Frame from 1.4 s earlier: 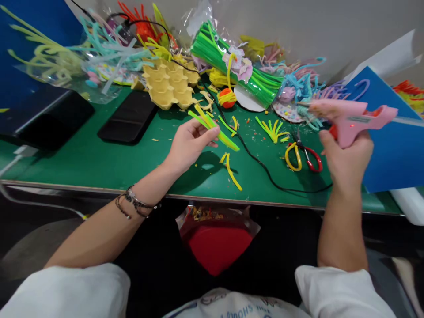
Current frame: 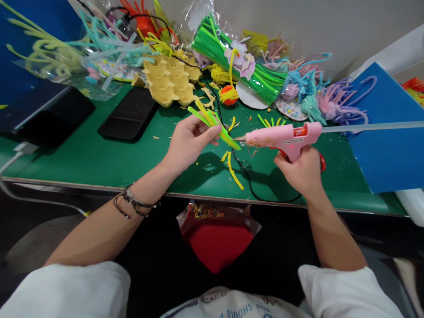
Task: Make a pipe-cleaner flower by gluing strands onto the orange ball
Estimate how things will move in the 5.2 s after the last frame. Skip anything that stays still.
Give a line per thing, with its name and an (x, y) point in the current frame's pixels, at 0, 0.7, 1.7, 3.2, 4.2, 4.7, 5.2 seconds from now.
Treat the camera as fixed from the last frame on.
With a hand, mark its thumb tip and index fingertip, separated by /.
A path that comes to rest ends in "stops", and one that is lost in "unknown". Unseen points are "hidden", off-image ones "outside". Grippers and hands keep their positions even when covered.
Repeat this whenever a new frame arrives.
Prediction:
pink hot glue gun: (288, 140) (288, 140) (289, 140) (343, 142) (344, 146) stops
bunch of green and yellow pipe-cleaner strands: (214, 125) (209, 121) (214, 126) (209, 123) (218, 138) (222, 139) (227, 147)
short yellow pipe-cleaner strand: (233, 124) (233, 124) (233, 124) (233, 124) (245, 119) (249, 126) (243, 150)
left hand: (225, 129)/(220, 127) (218, 121)/(214, 121) (222, 128)/(219, 127) (218, 120)/(212, 121) (225, 138)/(224, 138) (229, 139)/(227, 138) (238, 148)/(232, 146)
right hand: (278, 156)/(288, 159) (281, 156)/(290, 159) (280, 156)/(289, 158) (333, 155)/(341, 156) (244, 118)/(247, 115) (248, 111)/(253, 124) (236, 147)/(245, 152)

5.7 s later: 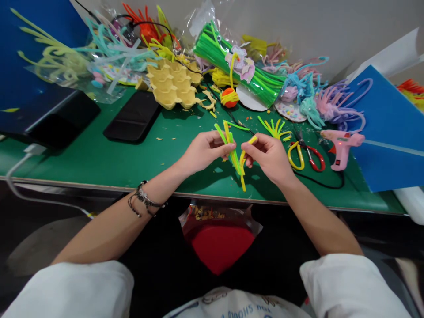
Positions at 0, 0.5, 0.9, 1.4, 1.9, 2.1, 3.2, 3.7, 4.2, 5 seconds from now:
bunch of green and yellow pipe-cleaner strands: (230, 148) (233, 150) (236, 151) (236, 153) (224, 138) stops
short yellow pipe-cleaner strand: (245, 150) (244, 152) (243, 152) (242, 156) (233, 141) stops
left hand: (242, 149)/(233, 147) (242, 151)/(235, 149) (244, 153)/(240, 151) (245, 156)/(239, 155) (231, 136)/(229, 139) (230, 134)/(228, 137) stops
right hand: (237, 146)/(247, 153) (234, 148)/(247, 154) (235, 148)/(247, 144) (237, 148)/(238, 149) (245, 158)/(253, 149) (242, 159)/(251, 151) (249, 152)/(247, 147) (253, 151)/(247, 149) (244, 161)/(246, 147) (245, 156)/(248, 151)

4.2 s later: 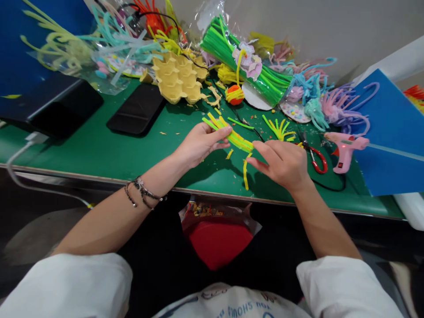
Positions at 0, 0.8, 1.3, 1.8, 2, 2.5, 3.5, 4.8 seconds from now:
right hand: (249, 159)/(251, 146) (250, 154)/(253, 150) (251, 152)/(252, 150) (254, 151)/(255, 144) (256, 150)/(256, 140) (254, 149)/(251, 147) (251, 157)/(249, 149) (260, 154)/(259, 150)

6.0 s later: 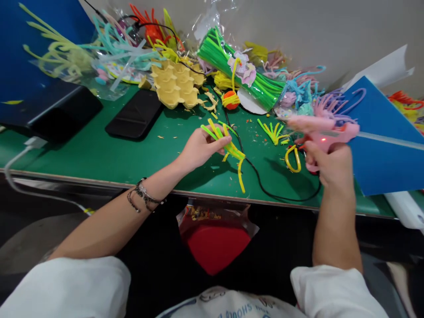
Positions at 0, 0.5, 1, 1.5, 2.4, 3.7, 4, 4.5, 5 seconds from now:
pink hot glue gun: (326, 134) (286, 147) (282, 147) (282, 148) (290, 141) hidden (339, 152) stops
bunch of green and yellow pipe-cleaner strands: (223, 140) (222, 137) (222, 136) (220, 134) (213, 127) (214, 128) (210, 124) (207, 129) (209, 134)
short yellow pipe-cleaner strand: (231, 142) (230, 140) (230, 140) (227, 137) (222, 129) (222, 130) (218, 124) (213, 130) (215, 134)
short green pipe-cleaner strand: (232, 131) hidden hidden hidden hidden hidden hidden (225, 127) (223, 119)
left hand: (231, 139)/(228, 141) (230, 137)/(228, 139) (230, 137)/(228, 138) (228, 135)/(225, 138) (223, 126)/(219, 128) (222, 128)/(217, 130) (215, 121)/(213, 123) (216, 127)/(211, 129) (218, 131)/(213, 133)
right hand: (307, 144)/(308, 146) (270, 158)/(275, 155) (267, 158)/(271, 151) (266, 159)/(272, 153) (277, 152)/(281, 146) unknown

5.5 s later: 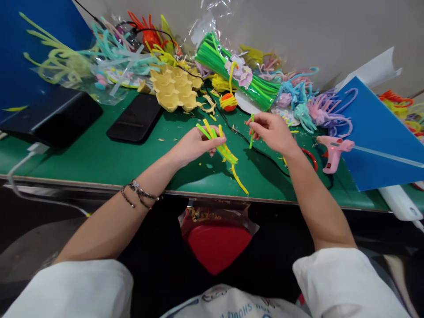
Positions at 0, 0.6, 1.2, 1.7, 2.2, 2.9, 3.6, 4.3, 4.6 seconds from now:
bunch of green and yellow pipe-cleaner strands: (218, 144) (224, 151) (227, 154) (229, 158) (234, 161) stops
short yellow pipe-cleaner strand: (224, 144) (230, 151) (231, 154) (234, 160) (238, 163) (240, 167) stops
short green pipe-cleaner strand: (252, 132) (258, 146) (252, 150) (252, 168) (249, 167) (251, 172) (245, 171) stops
left hand: (229, 141)/(223, 142) (238, 150)/(229, 151) (236, 154)/(230, 155) (239, 161)/(234, 160) (244, 165)/(238, 164) (246, 167)/(238, 169) (249, 168)/(238, 168) (247, 163)/(242, 164) (245, 165)/(243, 165)
right hand: (249, 125)/(248, 127) (259, 133)/(255, 142) (261, 133)/(252, 143) (255, 144)/(253, 162) (251, 146)/(246, 162) (253, 147)/(248, 164) (249, 150)/(239, 159) (251, 145)/(246, 159) (250, 147)/(247, 161)

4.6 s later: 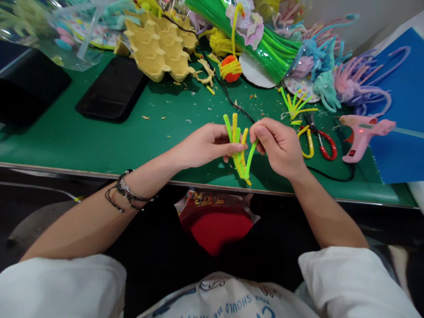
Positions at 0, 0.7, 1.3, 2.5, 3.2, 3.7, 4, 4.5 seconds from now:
bunch of green and yellow pipe-cleaner strands: (237, 148) (237, 151) (234, 147) (220, 123) stops
short yellow pipe-cleaner strand: (243, 151) (243, 156) (240, 149) (228, 125) stops
short green pipe-cleaner strand: (250, 159) (247, 161) (244, 151) (233, 125) stops
left hand: (249, 151)/(247, 151) (254, 158)/(241, 155) (247, 149)/(239, 150) (232, 122)/(229, 124) (233, 124)/(230, 127) (230, 119)/(230, 122) (231, 120)/(230, 123) (232, 122)/(231, 124)
right hand: (257, 126)/(252, 145) (246, 135)/(236, 144) (249, 132)/(238, 124) (245, 152)/(248, 158) (243, 157)/(249, 156) (247, 147)/(249, 145) stops

